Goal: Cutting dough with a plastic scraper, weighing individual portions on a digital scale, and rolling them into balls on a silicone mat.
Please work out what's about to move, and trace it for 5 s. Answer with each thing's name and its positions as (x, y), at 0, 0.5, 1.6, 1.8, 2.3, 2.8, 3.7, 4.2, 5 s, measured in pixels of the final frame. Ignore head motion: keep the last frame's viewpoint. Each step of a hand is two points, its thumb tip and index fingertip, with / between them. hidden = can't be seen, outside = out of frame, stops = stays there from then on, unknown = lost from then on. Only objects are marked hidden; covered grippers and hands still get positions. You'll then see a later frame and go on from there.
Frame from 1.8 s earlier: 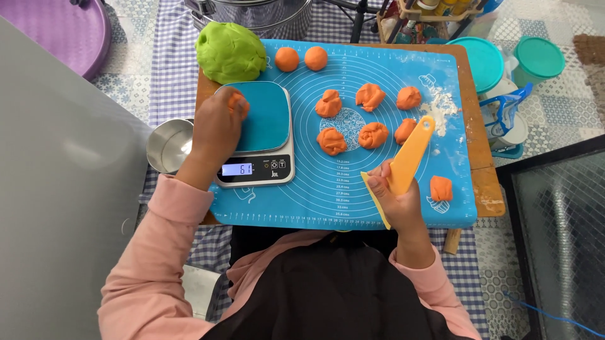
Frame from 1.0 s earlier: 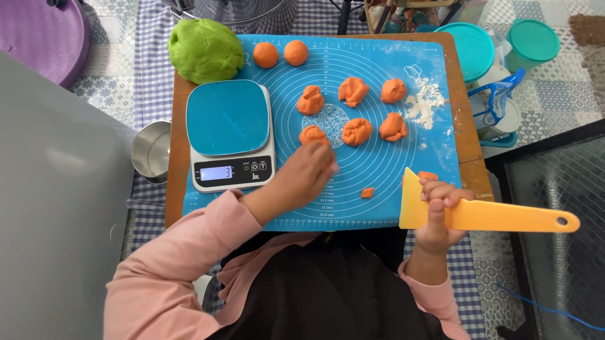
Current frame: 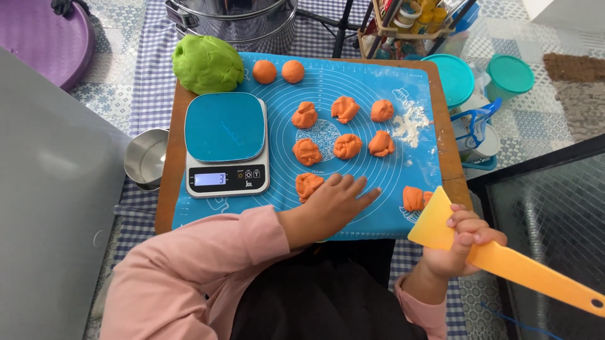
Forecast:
yellow plastic scraper: (487, 254) (508, 263) (509, 267) (509, 267) (501, 254) (531, 130) (445, 238) (410, 181) (496, 185)
smaller orange dough piece: (414, 198) hidden hidden (400, 200) (401, 207) (364, 152) (420, 200) (415, 200) (409, 201)
left hand: (351, 206)/(379, 189) (415, 207)/(422, 199) (390, 209)/(418, 201) (405, 233)/(417, 206) (395, 246)/(412, 208) (361, 177)/(364, 141) (409, 220)/(425, 191) (405, 220)/(417, 190) (405, 222)/(424, 203)
right hand: (468, 232)/(475, 240) (495, 241)/(498, 249) (495, 246)/(500, 253) (496, 243)/(500, 251) (490, 231)/(494, 240) (505, 129)/(510, 129) (429, 253)/(438, 252) (416, 206)/(419, 190) (482, 190)/(466, 185)

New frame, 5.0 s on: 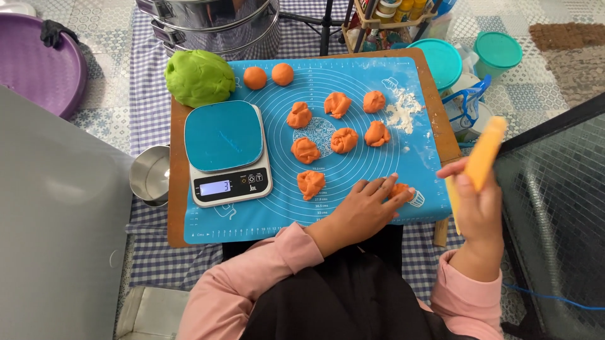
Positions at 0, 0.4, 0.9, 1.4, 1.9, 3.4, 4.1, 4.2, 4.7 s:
yellow plastic scraper: (476, 168) (519, 123) (484, 54) (440, 83) (424, 88) stops
blue silicone mat: (311, 144) (311, 144) (311, 144) (311, 144) (311, 144) (322, 150) (324, 149) (325, 148) (326, 139)
left hand: (396, 213)/(412, 193) (397, 205)/(403, 197) (389, 201)/(397, 195) (390, 196)/(396, 195) (384, 223)/(390, 200) (240, 55)/(242, 58) (236, 57)/(237, 49) (238, 50)/(239, 42) (270, 87)/(265, 65)
right hand: (462, 175)/(447, 172) (533, 121)/(552, 101) (495, 54)/(509, 42) (433, 93)/(457, 84) (431, 134)/(436, 113) (396, 58)/(400, 58) (401, 53)/(398, 51) (400, 53)/(398, 43) (383, 154)/(386, 143)

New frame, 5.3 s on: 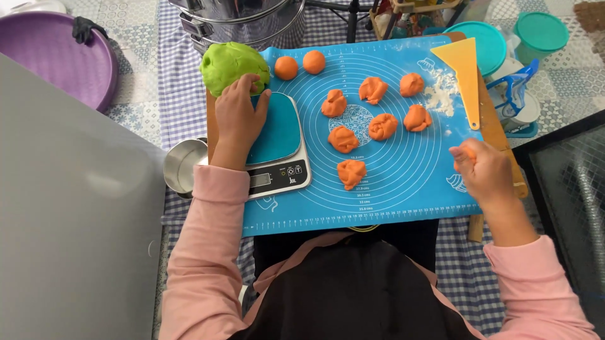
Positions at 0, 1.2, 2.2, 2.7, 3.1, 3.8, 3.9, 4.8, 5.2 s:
orange dough portion: (352, 174) (352, 174) (357, 177) (369, 184) (381, 189) (365, 184) (365, 187) hidden hidden
smaller orange dough piece: (468, 153) (461, 169) stops
digital kitchen scale: (267, 144) (256, 148) (241, 166) stops
left hand: (267, 92)/(258, 83) (220, 143)/(220, 160) (363, 204)/(353, 171) (361, 208)/(349, 166) (362, 213)/(350, 169) (360, 209)/(347, 165) stops
right hand: (452, 153)/(458, 164) (464, 153)/(472, 157) (346, 176)/(353, 183) (348, 187)/(362, 190) (378, 178)/(378, 196) (348, 181)/(358, 179) (348, 184)/(361, 186) (361, 185)/(363, 183) (367, 178)/(362, 180)

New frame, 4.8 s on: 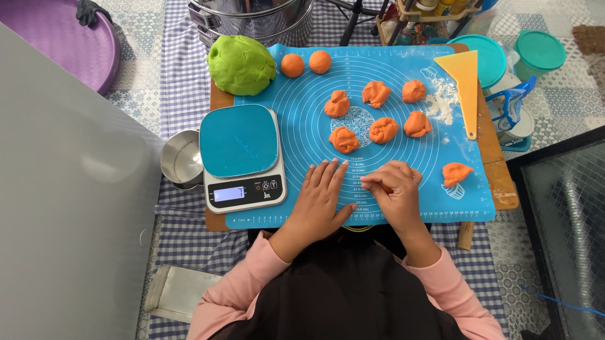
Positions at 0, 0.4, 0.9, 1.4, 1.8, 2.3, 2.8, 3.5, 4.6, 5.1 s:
orange dough portion: hidden hidden hidden (384, 189) (384, 189) (378, 188) (373, 182) hidden (384, 187) (380, 187)
right hand: (360, 182)/(362, 181) (365, 176)/(360, 178) (362, 176)/(360, 180) (363, 179)/(358, 180) (361, 179)/(358, 180) (354, 182)/(357, 180) (351, 176)/(362, 181) (364, 174)/(370, 181) (368, 181)/(377, 171) (359, 186)/(371, 180)

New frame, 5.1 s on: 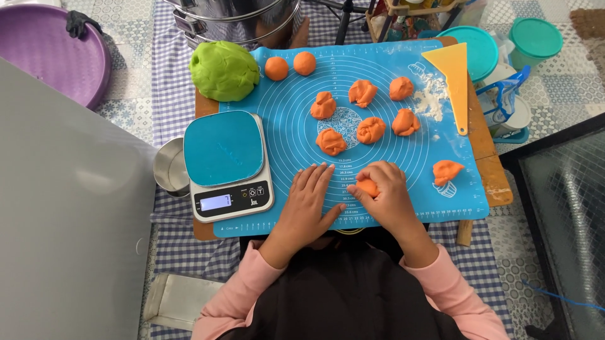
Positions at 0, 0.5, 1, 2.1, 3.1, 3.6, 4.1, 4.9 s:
orange dough portion: (368, 188) (366, 188) (363, 194) (359, 187) (362, 183) (360, 190) (366, 181) (374, 172)
right hand: (346, 188)/(358, 181) (349, 186)/(355, 184) (341, 190)/(363, 197) (335, 180)/(360, 191) (340, 181)/(346, 176) (344, 196)/(353, 187) (345, 175)/(366, 189) (359, 166)/(368, 166)

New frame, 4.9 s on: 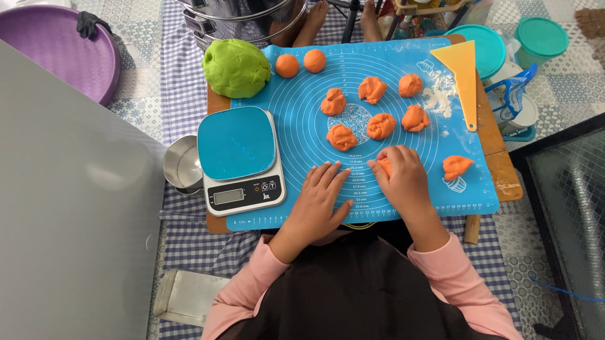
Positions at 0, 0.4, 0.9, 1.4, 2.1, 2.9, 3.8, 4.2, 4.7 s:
orange dough portion: (385, 166) (384, 172) (381, 166) hidden hidden (389, 179) (368, 179) (363, 188) (360, 178)
right hand: (370, 161)/(379, 160) (361, 172)/(384, 170) (362, 160)/(384, 175) (369, 150)/(362, 143) (373, 157)/(384, 167) (369, 173)/(391, 181) (351, 182)/(371, 181) (361, 174)/(364, 191) (342, 178)/(360, 179)

